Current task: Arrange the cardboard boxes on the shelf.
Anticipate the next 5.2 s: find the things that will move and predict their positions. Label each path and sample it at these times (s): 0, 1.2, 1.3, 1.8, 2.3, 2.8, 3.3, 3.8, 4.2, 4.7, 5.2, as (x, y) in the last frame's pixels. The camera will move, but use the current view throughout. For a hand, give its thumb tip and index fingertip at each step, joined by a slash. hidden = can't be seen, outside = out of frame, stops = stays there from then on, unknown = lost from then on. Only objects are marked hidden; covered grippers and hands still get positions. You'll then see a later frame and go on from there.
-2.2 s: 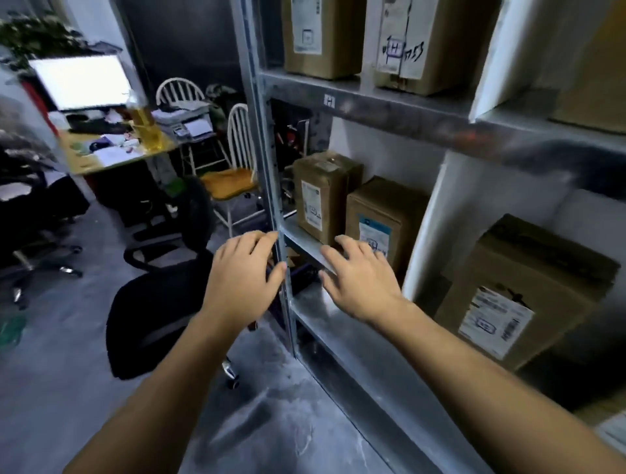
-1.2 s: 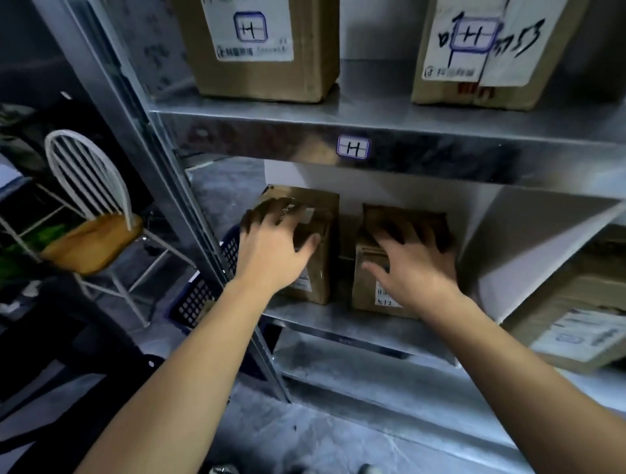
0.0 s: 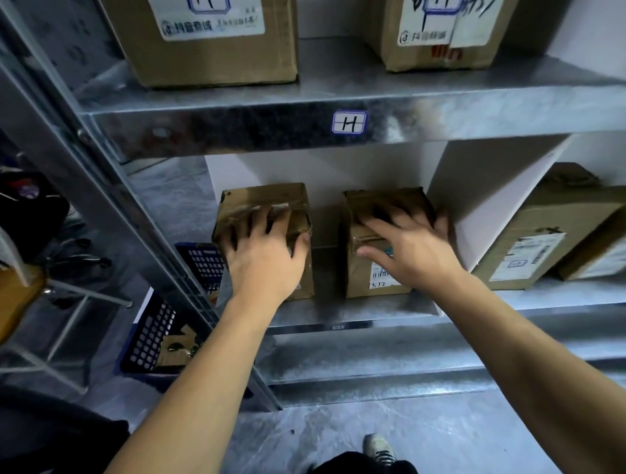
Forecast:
taped brown box with top and front labels: (266, 241) (279, 253) (279, 253) (279, 253) (279, 253) (279, 253) (279, 253) (279, 253) (279, 253) (279, 253) hidden
tall brown box with black lettering on top: (543, 233) (543, 233) (543, 233) (529, 231) (505, 232) (493, 233) (482, 231) (496, 235) (477, 234) stops
small brown box with white label: (599, 249) (599, 249) (599, 249) (611, 238) (593, 239) (595, 240) (593, 239) (611, 239) (599, 238) stops
left hand: (304, 232)/(284, 208) outside/(619, 254) outside/(625, 239) (609, 215)/(588, 177) (590, 217)/(571, 186) (591, 212)/(570, 182) (587, 211)/(567, 180) outside outside outside outside
right hand: (359, 246)/(361, 217) outside outside outside (620, 245)/(623, 219) outside (622, 238)/(622, 215) outside outside outside outside

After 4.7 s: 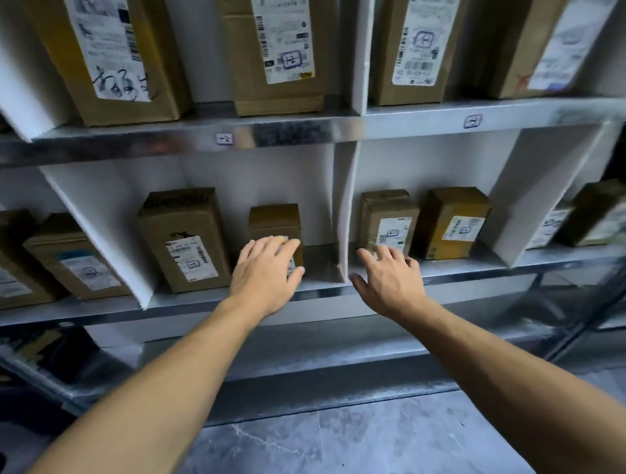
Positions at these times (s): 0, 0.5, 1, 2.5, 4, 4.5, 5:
taped pale brown box with white label: (387, 225) (387, 225) (399, 221) (390, 230) stops
orange-brown box with white label: (454, 223) (454, 223) (468, 219) stops
left hand: (301, 264)/(296, 237) (422, 228)/(417, 206) (420, 224)/(413, 200) (458, 253)/(441, 233) outside/(604, 198) (582, 221)/(564, 205) (566, 219)/(556, 205)
right hand: (351, 271)/(360, 254) (457, 225)/(464, 208) (459, 220)/(460, 203) (490, 252)/(489, 242) outside (606, 211)/(595, 203) (584, 211)/(573, 203)

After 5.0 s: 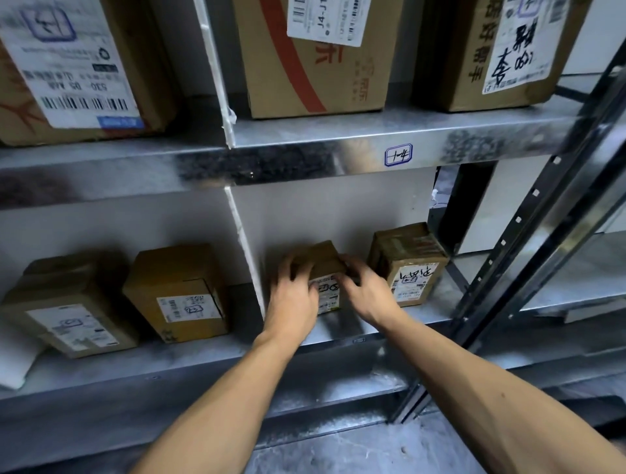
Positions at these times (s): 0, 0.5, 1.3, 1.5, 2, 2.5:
left hand: (314, 285)/(311, 262) (310, 284)/(307, 266) (399, 260)/(394, 231) (401, 265)/(391, 241) stops
right hand: (338, 274)/(338, 258) (338, 278)/(337, 260) (426, 254)/(423, 238) (423, 264)/(416, 246) (433, 260)/(424, 245) (431, 262)/(424, 245)

